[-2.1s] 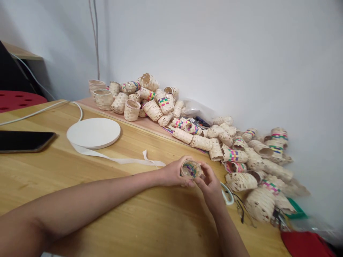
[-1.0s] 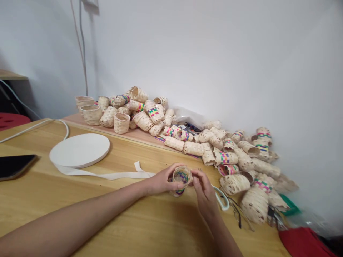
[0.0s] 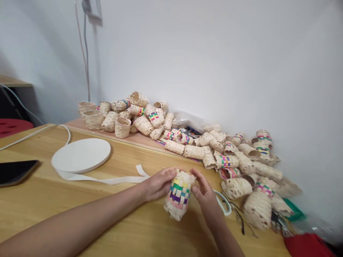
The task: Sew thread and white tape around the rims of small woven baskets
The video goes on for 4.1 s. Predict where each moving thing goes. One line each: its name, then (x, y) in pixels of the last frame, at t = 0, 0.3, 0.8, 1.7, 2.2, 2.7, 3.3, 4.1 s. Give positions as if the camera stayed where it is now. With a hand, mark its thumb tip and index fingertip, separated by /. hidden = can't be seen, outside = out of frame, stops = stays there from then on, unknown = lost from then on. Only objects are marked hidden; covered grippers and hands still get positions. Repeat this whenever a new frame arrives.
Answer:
small woven basket with colored bands: (179, 194) (184, 191) (184, 192) (184, 191) (183, 185) stops
left hand: (178, 173)/(184, 171) (180, 169)/(179, 162) (186, 181)/(188, 181) (188, 185)/(184, 186) (184, 175)/(184, 166) (186, 182)/(182, 168) (184, 175)/(182, 162) (184, 175)/(184, 166)
right hand: (192, 184)/(192, 171) (193, 186)/(192, 176) (186, 190)/(189, 177) (192, 187)/(189, 186) (197, 181)/(194, 182) (196, 181)/(193, 170) (191, 183)/(189, 171) (190, 184)/(188, 171)

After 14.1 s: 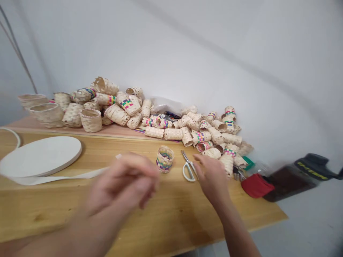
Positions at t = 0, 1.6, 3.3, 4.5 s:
red thread spool: (257, 186) (257, 186) (258, 202) (228, 205)
left hand: (161, 192)/(166, 194) (169, 186)/(171, 193) unknown
right hand: (191, 163)/(188, 159) (191, 170)/(191, 179) (255, 197)/(252, 171) (240, 214)/(222, 171)

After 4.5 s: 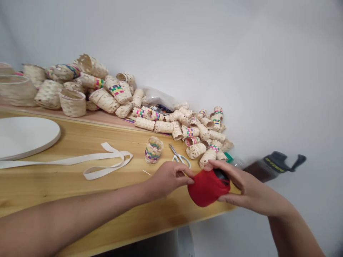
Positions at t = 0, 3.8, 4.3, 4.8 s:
red thread spool: (209, 186) (231, 184) (239, 182) (241, 179)
right hand: (218, 196)/(206, 161) (228, 191)/(228, 177) (236, 183)/(237, 175) (240, 200)/(221, 166)

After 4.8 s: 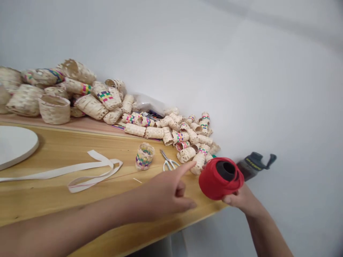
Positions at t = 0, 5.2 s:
red thread spool: (221, 178) (207, 184)
left hand: (188, 209)/(188, 169) (116, 193)/(116, 195)
right hand: (223, 198)/(208, 168) (167, 186)/(163, 183)

